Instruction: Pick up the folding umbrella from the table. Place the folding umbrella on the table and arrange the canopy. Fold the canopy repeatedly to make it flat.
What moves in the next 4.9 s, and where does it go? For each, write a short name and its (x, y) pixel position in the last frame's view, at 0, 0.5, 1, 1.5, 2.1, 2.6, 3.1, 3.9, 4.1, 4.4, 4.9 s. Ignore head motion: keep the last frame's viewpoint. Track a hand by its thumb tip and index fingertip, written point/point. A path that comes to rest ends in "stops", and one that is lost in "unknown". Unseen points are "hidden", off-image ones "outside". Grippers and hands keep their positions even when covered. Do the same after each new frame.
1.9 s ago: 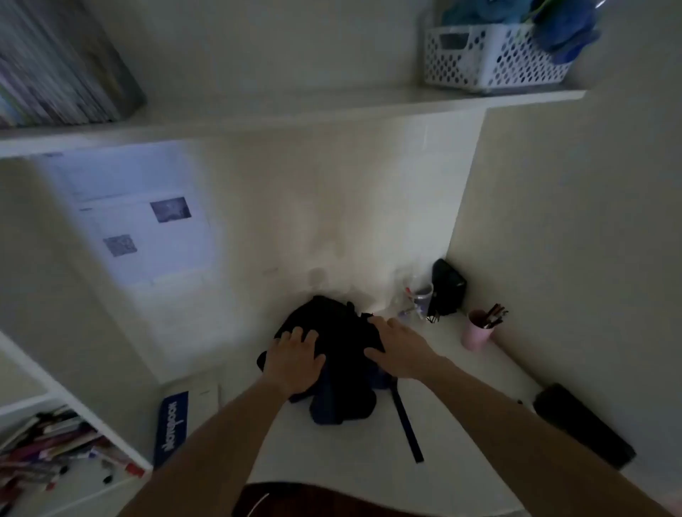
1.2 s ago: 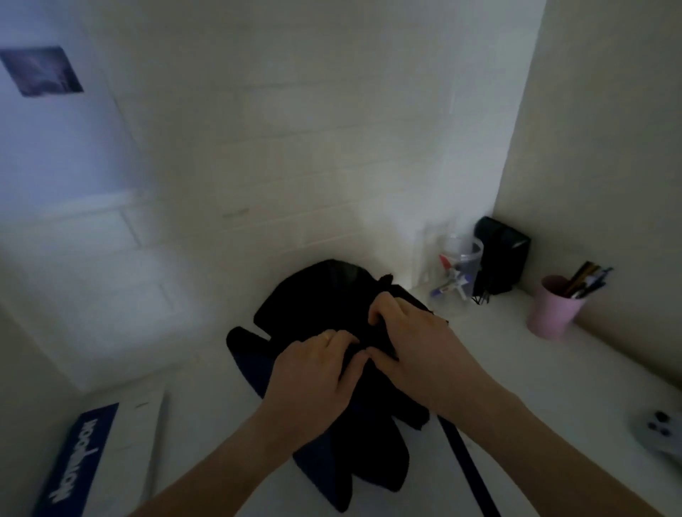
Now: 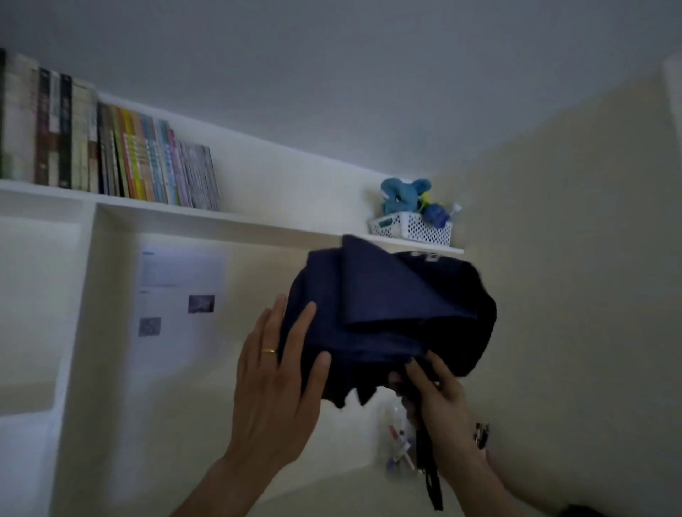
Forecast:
navy blue folding umbrella: (386, 318) (375, 310) (396, 311) (405, 336) (359, 408) (329, 510) outside (275, 511) outside outside outside
left hand: (321, 353)/(307, 304) (324, 348)/(295, 292) (298, 336)/(282, 306) (333, 345)/(322, 308) (290, 397)/(280, 388) (284, 432)/(278, 439) (297, 438)/(290, 443) outside outside outside outside
right hand: (411, 365)/(411, 355) (404, 351)/(399, 352) (424, 366)/(393, 370) (435, 394)/(403, 398) (383, 456)/(363, 449) outside outside outside outside outside outside

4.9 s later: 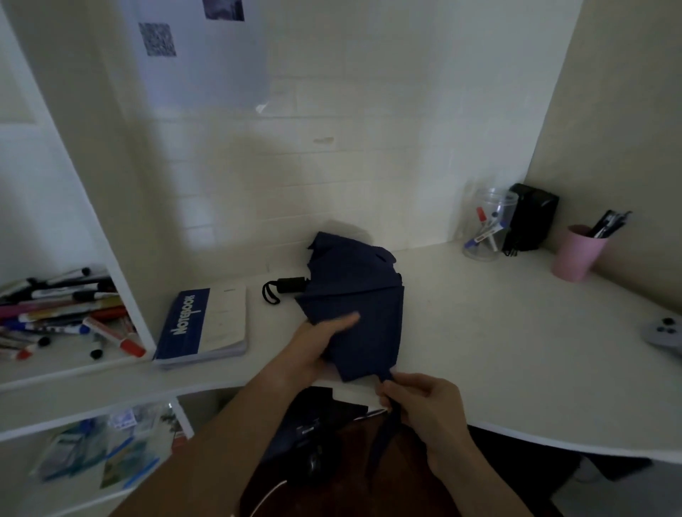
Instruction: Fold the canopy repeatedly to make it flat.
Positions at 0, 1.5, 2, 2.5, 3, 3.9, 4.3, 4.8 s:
left hand: (362, 313)/(358, 310) (341, 357)/(347, 321) (338, 365)/(345, 327) (341, 363)/(332, 332) (333, 309)/(319, 311) (331, 339)/(331, 332) (336, 350)/(337, 360) (326, 369)/(309, 377)
right hand: (382, 384)/(386, 381) (369, 360)/(364, 323) (369, 282)/(376, 274) (383, 332)/(390, 304) (386, 345)/(395, 319) (389, 337)/(389, 332) (395, 328)/(394, 335) (377, 354)/(394, 372)

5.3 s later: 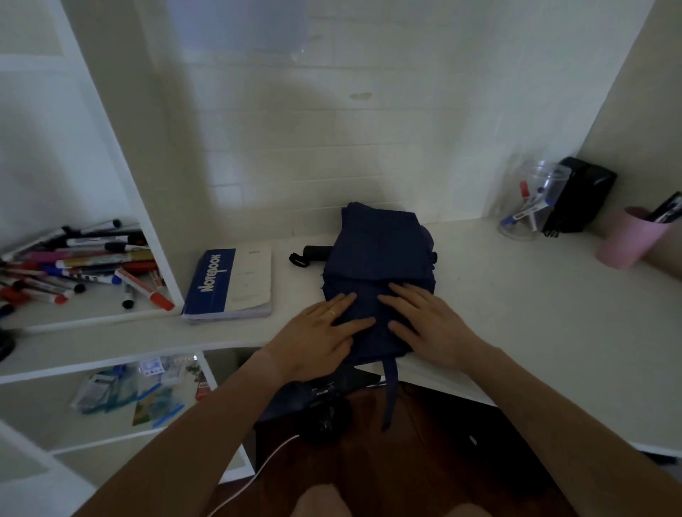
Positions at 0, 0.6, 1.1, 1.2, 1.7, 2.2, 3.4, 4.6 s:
left hand: (351, 337)/(370, 315) (365, 342)/(378, 310) (367, 343)/(377, 310) (366, 341)/(377, 309) (344, 293)/(324, 295) (348, 330)/(350, 333) (349, 336)/(367, 313) (348, 326)/(359, 296)
right hand: (391, 322)/(383, 297) (395, 311)/(394, 293) (408, 250)/(417, 247) (413, 283)/(424, 278) (417, 342)/(422, 339) (418, 336)/(415, 320) (381, 336)/(369, 307) (417, 277)/(424, 275)

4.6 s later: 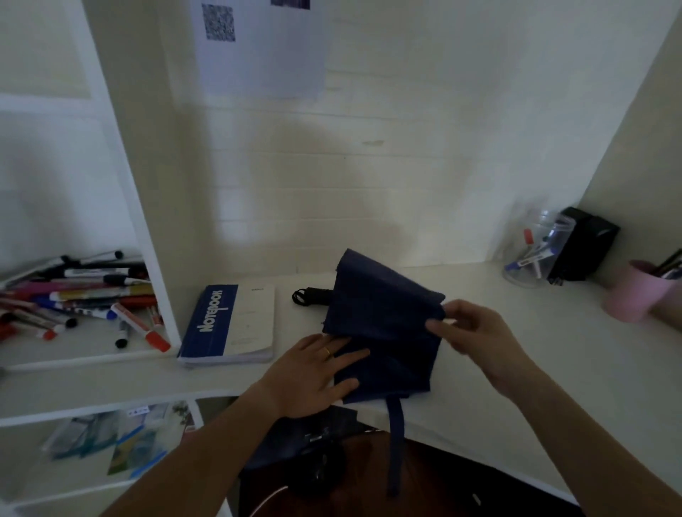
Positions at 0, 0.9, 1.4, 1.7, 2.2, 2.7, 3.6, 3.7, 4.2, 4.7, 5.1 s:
navy blue folding umbrella: (380, 328) (387, 342) (386, 343) (385, 339) (385, 335) (385, 335) (383, 333) (383, 338) (383, 346) (387, 350) (388, 352)
left hand: (354, 377)/(365, 344) (367, 380)/(362, 354) (357, 372)/(357, 357) (362, 389)/(356, 359) (356, 370)/(352, 329) (357, 395)/(373, 358) (355, 382)/(369, 362) (354, 374)/(370, 362) (348, 369)/(319, 335) (350, 359)/(337, 381) (348, 360)/(333, 389)
right hand: (430, 328)/(437, 326) (418, 361)/(426, 369) (422, 379)/(446, 373) (395, 383)/(388, 353) (399, 391)/(394, 348) (407, 398)/(397, 353) (416, 280)/(423, 282) (421, 291)/(424, 291) (417, 397)/(422, 381) (424, 371)/(428, 382) (427, 373)/(441, 359)

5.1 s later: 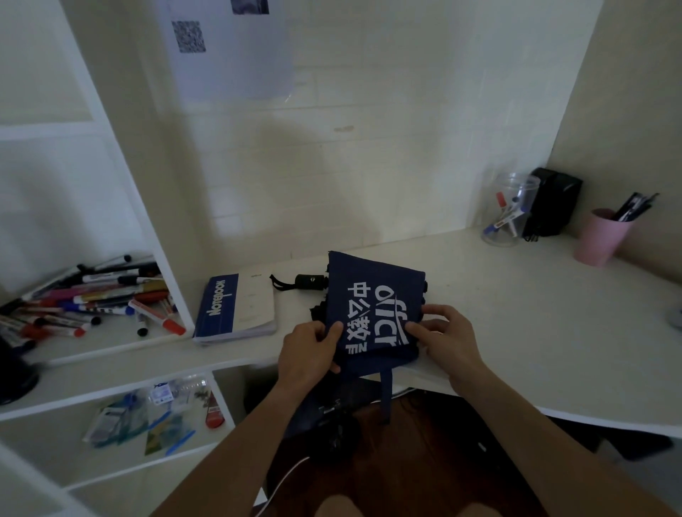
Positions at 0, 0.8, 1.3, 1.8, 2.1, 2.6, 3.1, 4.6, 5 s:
left hand: (340, 321)/(329, 346) (345, 327)/(318, 344) (351, 341)/(352, 306) (352, 336)/(343, 316) (365, 344)/(376, 318) (365, 344)/(376, 316) (364, 343)/(374, 320) (351, 341)/(328, 350) (351, 344)/(365, 312)
right hand: (408, 324)/(420, 312) (415, 332)/(407, 326) (401, 317)/(398, 313) (390, 347)/(391, 309) (386, 325)/(385, 303) (384, 262)/(385, 259) (405, 320)/(395, 287) (391, 336)/(389, 307) (395, 348)/(388, 311)

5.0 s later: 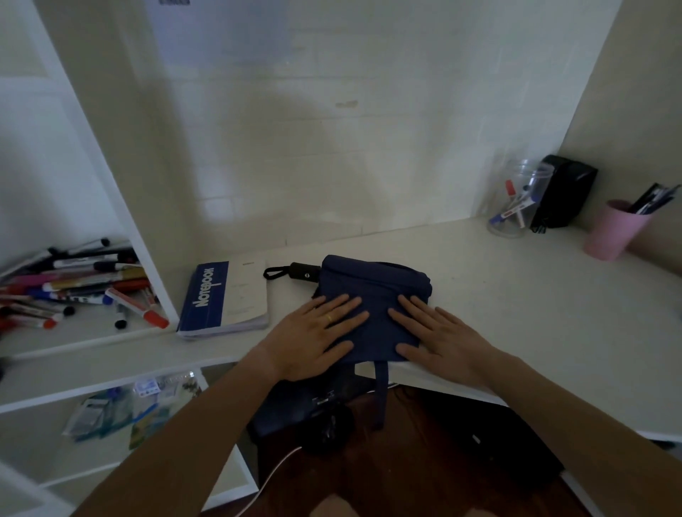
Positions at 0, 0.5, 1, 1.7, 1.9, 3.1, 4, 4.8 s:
left hand: (351, 341)/(367, 307) (345, 347)/(355, 308) (345, 346)/(354, 309) (351, 315)/(331, 337) (340, 326)/(327, 340) (354, 341)/(365, 311) (363, 333)/(366, 311) (347, 291)/(334, 282)
right hand: (399, 347)/(391, 306) (386, 264)/(397, 268) (402, 287)/(398, 246) (401, 349)/(394, 345) (401, 349)/(394, 344) (402, 270)/(403, 262) (405, 304)/(404, 294) (418, 298)/(410, 305)

